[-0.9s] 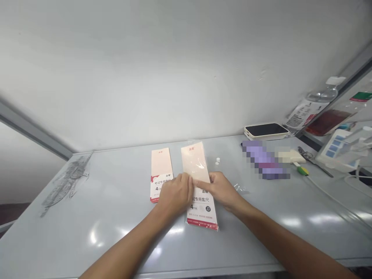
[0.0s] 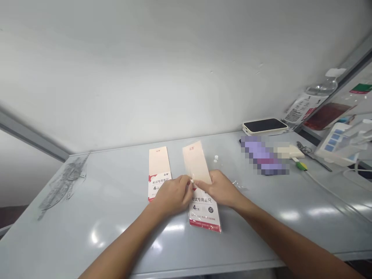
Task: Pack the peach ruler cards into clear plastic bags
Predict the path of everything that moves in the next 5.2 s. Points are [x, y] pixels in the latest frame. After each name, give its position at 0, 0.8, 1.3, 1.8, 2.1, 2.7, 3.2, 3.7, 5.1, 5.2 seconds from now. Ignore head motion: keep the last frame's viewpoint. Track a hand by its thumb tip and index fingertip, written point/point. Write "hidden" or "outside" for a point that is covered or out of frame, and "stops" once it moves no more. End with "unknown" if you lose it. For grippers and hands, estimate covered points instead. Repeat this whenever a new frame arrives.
peach ruler card: [200, 185] [200, 190] [201, 189] [199, 178] [200, 173] [169, 166] [163, 170] [164, 168] [168, 157] [172, 159]
clear plastic bag: [200, 185] [200, 190] [201, 189] [199, 177] [201, 170] [222, 165] [225, 165] [226, 166] [219, 157] [217, 158]
left hand: [188, 185]/[188, 189] [188, 191]/[186, 196] [188, 191]/[189, 194] [185, 181]/[184, 176] [184, 176]/[187, 176] [159, 163]/[157, 170] [159, 161]/[156, 169] [165, 168]/[151, 177] [168, 165]/[164, 161] [172, 167]/[168, 161]
right hand: [196, 182]/[201, 191] [195, 188]/[201, 194] [196, 188]/[205, 192] [194, 177]/[192, 182] [197, 174]/[191, 174] [214, 158]/[217, 155] [223, 147]/[225, 152] [219, 155]/[226, 160] [216, 154]/[215, 145] [213, 157]/[212, 144]

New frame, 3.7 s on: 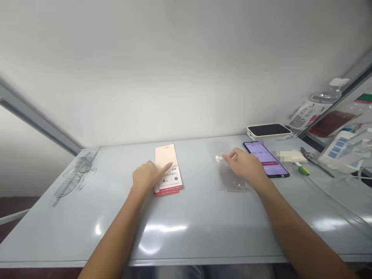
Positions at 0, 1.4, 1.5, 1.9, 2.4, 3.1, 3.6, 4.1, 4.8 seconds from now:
peach ruler card: [169, 166] [174, 154] [179, 156] [191, 162] [183, 156] [186, 161] [180, 156] [178, 156] [170, 151]
clear plastic bag: [229, 167] [222, 157] [221, 158] [213, 162] [212, 162] [211, 164] [210, 164] [207, 166] [208, 171]
left hand: [170, 165]/[157, 173] [174, 161]/[170, 158] [178, 164]/[174, 159] [188, 171]/[185, 164] [183, 167]/[178, 159] [185, 167]/[181, 160] [178, 163]/[175, 155] [179, 163]/[175, 156] [171, 160]/[165, 153]
right hand: [223, 155]/[230, 161] [220, 153]/[219, 146] [217, 156]/[217, 144] [208, 163]/[210, 145] [207, 163]/[210, 146] [208, 161]/[207, 146] [209, 160]/[203, 153] stops

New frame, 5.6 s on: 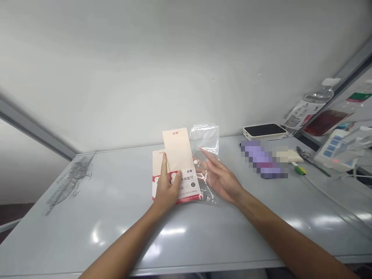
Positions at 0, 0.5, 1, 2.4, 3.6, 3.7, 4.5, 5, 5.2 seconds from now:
peach ruler card: [181, 165] [184, 168] [185, 169] [197, 171] [202, 177] [202, 177] [192, 178] [189, 174] [189, 174]
clear plastic bag: [205, 164] [206, 165] [205, 166] [199, 168] [202, 175] [202, 175] [193, 177] [190, 174] [190, 174]
left hand: [182, 172]/[167, 154] [182, 173]/[166, 155] [183, 175]/[168, 156] [187, 179]/[181, 190] [185, 177]/[183, 183] [187, 176]/[184, 181] [187, 174]/[186, 180] [170, 168]/[159, 167] [168, 173]/[154, 175]
right hand: [207, 160]/[202, 148] [212, 156]/[206, 147] [210, 158]/[204, 147] [200, 170]/[194, 164] [196, 174]/[194, 177] [196, 175]/[194, 178] [196, 176]/[194, 175] [201, 172]/[202, 168] [197, 181]/[193, 174]

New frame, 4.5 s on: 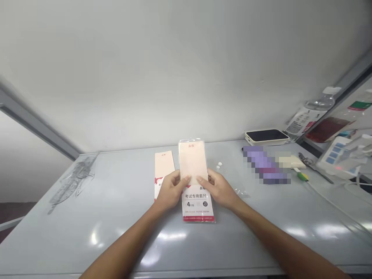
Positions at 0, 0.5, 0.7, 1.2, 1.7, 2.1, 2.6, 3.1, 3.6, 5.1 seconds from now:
peach ruler card: [195, 181] [192, 177] [192, 177] [195, 173] [204, 187] stops
peach ruler card: [164, 172] [164, 172] [164, 172] [165, 177] [163, 174] [165, 163] [187, 175] [183, 173] [176, 164] [184, 175]
clear plastic bag: [232, 176] [232, 176] [232, 176] [232, 176] [233, 176] [231, 172] [216, 165] [209, 172] [206, 166] [207, 175]
left hand: [190, 177]/[189, 182] [173, 170]/[161, 169] [171, 175]/[156, 177] [169, 177]/[154, 179] [167, 172]/[156, 175] [167, 161]/[165, 160] [183, 174]/[185, 172] [181, 170]/[182, 171] [173, 165]/[174, 163] [183, 172]/[184, 166]
right hand: [199, 178]/[197, 178] [204, 175]/[204, 171] [200, 183]/[195, 176] [207, 176]/[204, 167] [221, 172]/[237, 168] [226, 162]/[231, 165] [213, 165]/[209, 151] [210, 168]/[201, 158] [218, 160]/[204, 158] [213, 164]/[208, 156]

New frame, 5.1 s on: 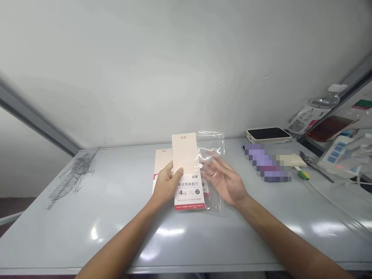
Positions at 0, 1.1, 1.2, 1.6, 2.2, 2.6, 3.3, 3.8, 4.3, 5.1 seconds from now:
peach ruler card: [187, 171] [188, 175] [188, 175] [188, 175] [189, 179] [189, 180] [190, 181] [201, 176] [201, 171] [200, 168]
clear plastic bag: [210, 172] [216, 174] [216, 174] [215, 176] [217, 180] [218, 181] [216, 183] [216, 180] [204, 171] [201, 166]
left hand: [184, 169]/[185, 163] [186, 172]/[188, 164] [187, 172]/[189, 163] [184, 173]/[174, 153] [187, 173]/[179, 153] [188, 174]/[180, 154] [189, 176]/[182, 155] [188, 171]/[190, 184] [192, 175]/[186, 182] [188, 178]/[183, 186]
right hand: [215, 162]/[209, 153] [218, 161]/[214, 147] [218, 160]/[215, 147] [222, 158]/[220, 144] [222, 157]/[218, 146] [222, 157]/[218, 147] [220, 159]/[217, 146] [220, 158]/[215, 150] [209, 165]/[202, 163] [200, 175]/[199, 170]

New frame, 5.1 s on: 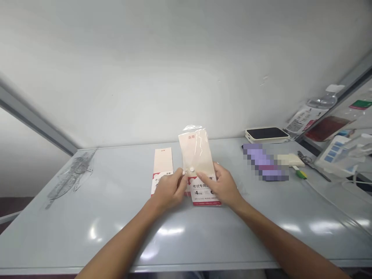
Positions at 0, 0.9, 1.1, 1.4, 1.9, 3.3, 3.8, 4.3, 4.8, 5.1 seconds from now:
peach ruler card: [199, 167] [195, 172] [194, 173] [193, 174] [191, 176] [202, 187] stops
clear plastic bag: [199, 166] [195, 169] [194, 171] [193, 172] [191, 175] [203, 187] stops
peach ruler card: [163, 167] [163, 167] [163, 167] [163, 167] [163, 167] [159, 170] [162, 167] [195, 170] [189, 167] [182, 158]
clear plastic bag: [232, 173] [232, 173] [232, 173] [232, 173] [232, 173] [227, 169] [220, 167] [208, 156] [203, 157] [222, 167]
left hand: [187, 177]/[181, 186] [194, 181]/[190, 183] [194, 182]/[188, 186] [192, 181]/[189, 184] [190, 176]/[186, 181] [161, 169]/[150, 173] [167, 170]/[154, 164] [191, 179]/[186, 161] [186, 174]/[182, 157] [183, 172]/[172, 153]
right hand: [199, 174]/[197, 170] [200, 185]/[196, 178] [199, 185]/[194, 178] [198, 184]/[193, 176] [196, 181]/[192, 176] [220, 174]/[233, 171] [217, 160]/[226, 167] [218, 165]/[221, 168] [209, 173]/[216, 175] [214, 167]/[221, 169]

